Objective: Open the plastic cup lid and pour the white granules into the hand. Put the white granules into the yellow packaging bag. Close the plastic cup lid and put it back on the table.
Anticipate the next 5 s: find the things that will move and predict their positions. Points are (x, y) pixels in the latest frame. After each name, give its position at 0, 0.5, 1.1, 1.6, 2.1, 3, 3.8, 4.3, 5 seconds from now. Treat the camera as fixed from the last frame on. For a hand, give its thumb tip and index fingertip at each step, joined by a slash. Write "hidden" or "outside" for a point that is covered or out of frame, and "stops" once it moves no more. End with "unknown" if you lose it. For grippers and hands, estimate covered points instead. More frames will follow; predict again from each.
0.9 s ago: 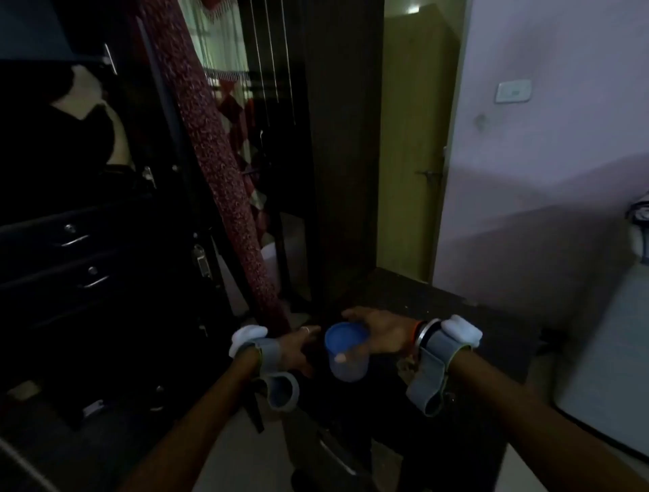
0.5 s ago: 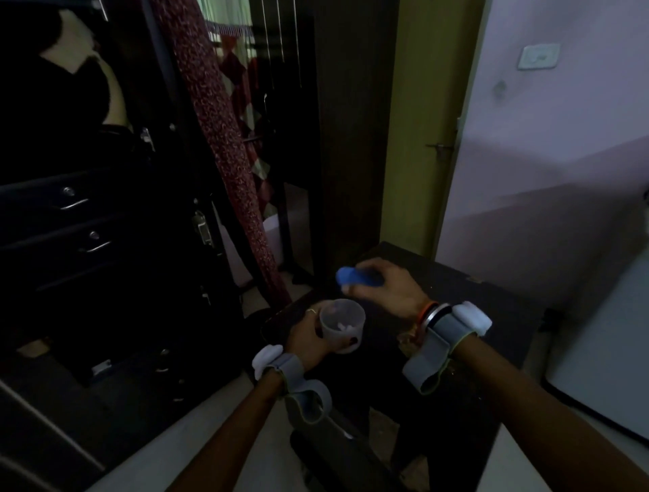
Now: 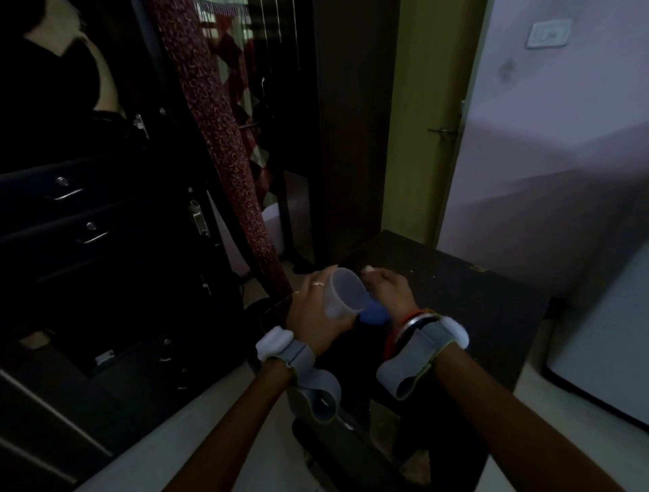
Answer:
translucent plastic cup: (344, 294) (369, 293) (355, 317) (334, 320) (334, 320) (334, 320) (334, 320) (334, 320) (335, 326)
round blue lid: (373, 312) (373, 312) (373, 312) (373, 312) (373, 312) (373, 312) (373, 312) (371, 307) (342, 303)
small yellow-gold drawstring pouch: (410, 332) (410, 332) (432, 328) (447, 325) (428, 329) (415, 313) (359, 248) (261, 285) (175, 267)
handful of white granules: (358, 317) (372, 315) (421, 325) (466, 356) (450, 326) (413, 322) (363, 261) hidden hidden
left hand: (354, 307)/(343, 278) (367, 308)/(374, 276) (377, 318)/(358, 283) (424, 329)/(412, 327) (418, 311)/(405, 318) (403, 283)/(394, 297) (319, 223)/(323, 234) (257, 239)/(265, 246) (341, 333)/(326, 298)
right hand: (365, 273)/(360, 280) (377, 299)/(369, 292) (422, 307)/(407, 296) (462, 337)/(443, 322) (450, 310)/(442, 304) (417, 263)/(410, 269) (410, 241)/(405, 238) (358, 311)/(371, 277) (330, 326)/(339, 287)

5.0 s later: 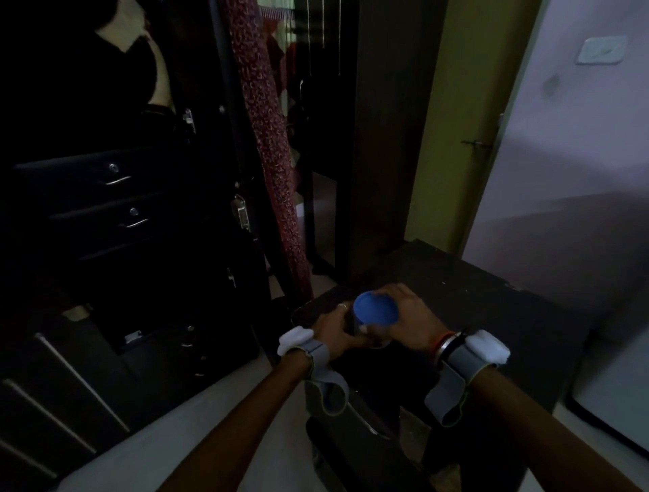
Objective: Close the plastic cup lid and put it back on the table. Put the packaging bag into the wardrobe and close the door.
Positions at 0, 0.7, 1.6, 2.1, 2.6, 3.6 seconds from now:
translucent plastic cup: (373, 330) (341, 307) hidden hidden hidden hidden
small yellow-gold drawstring pouch: (219, 257) (128, 227) outside outside outside outside
left hand: (372, 338)/(358, 302) (121, 172)/(148, 188) outside outside outside (203, 135)/(164, 88)
right hand: (363, 329)/(373, 292) (155, 235)/(155, 235) outside outside outside (178, 165)/(216, 136)

